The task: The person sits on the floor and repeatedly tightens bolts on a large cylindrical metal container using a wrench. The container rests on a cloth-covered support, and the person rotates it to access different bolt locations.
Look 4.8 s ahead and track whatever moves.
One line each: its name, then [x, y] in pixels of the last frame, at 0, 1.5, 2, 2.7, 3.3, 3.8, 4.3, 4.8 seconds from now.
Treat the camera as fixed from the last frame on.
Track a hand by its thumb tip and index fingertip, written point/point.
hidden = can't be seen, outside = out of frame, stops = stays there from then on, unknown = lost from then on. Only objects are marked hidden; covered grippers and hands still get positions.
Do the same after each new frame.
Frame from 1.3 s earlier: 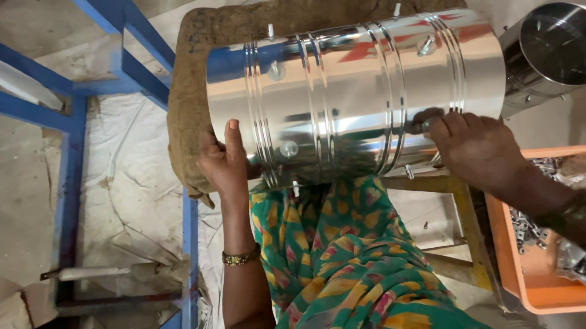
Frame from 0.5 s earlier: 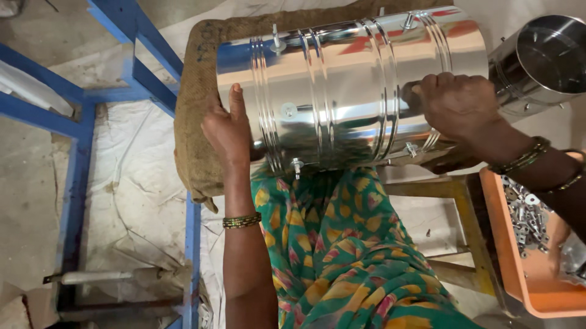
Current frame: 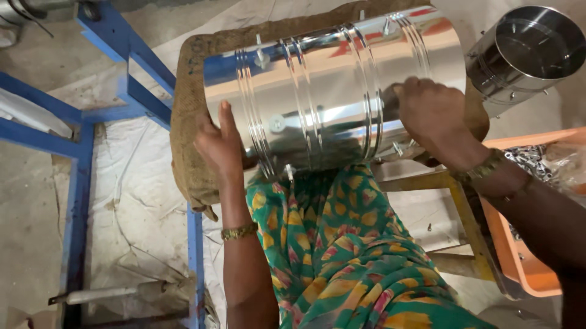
shiny ribbed steel drum with bolts: [334, 96] [350, 104] [349, 109] [350, 109] [346, 91] [348, 97] [353, 110] [350, 110]
left hand: [225, 104]/[214, 113] [233, 142]/[235, 159] [239, 153]/[240, 157] [235, 135]/[227, 136] [231, 123]/[230, 128] [240, 131]/[236, 136] [246, 156]/[243, 154] [245, 157]/[242, 159]
right hand: [402, 92]/[407, 96] [462, 120]/[466, 117] [417, 162]/[419, 180] [467, 78]/[484, 66] [475, 71]/[482, 66] [421, 137]/[434, 151] [426, 162]/[426, 185] [428, 155]/[422, 175]

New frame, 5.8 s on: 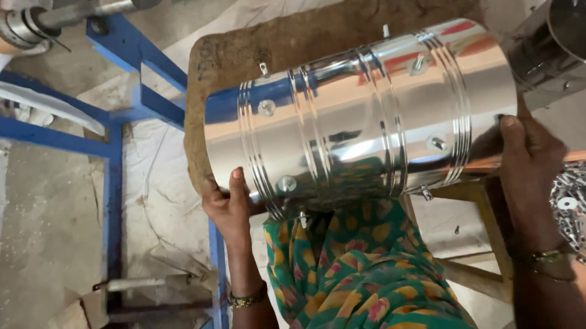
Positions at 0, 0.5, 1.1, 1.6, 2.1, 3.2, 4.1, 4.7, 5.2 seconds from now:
shiny ribbed steel drum with bolts: [359, 123] [352, 131] [351, 133] [347, 147] [367, 141] [352, 126] [357, 132] [357, 72] [307, 98]
left hand: [236, 171]/[230, 171] [237, 182]/[231, 194] [242, 188]/[237, 198] [239, 176]/[232, 188] [249, 149]/[244, 164] [220, 157]/[226, 162] [217, 109]/[209, 99] [224, 70]/[209, 71] [191, 112]/[188, 117]
right hand: [504, 118]/[492, 133] [433, 152]/[442, 162] [436, 156]/[441, 178] [434, 145]/[438, 159] [433, 132]/[440, 144] [488, 137]/[521, 115] [505, 74]/[498, 81] [498, 36]/[487, 61] [418, 59]/[413, 61]

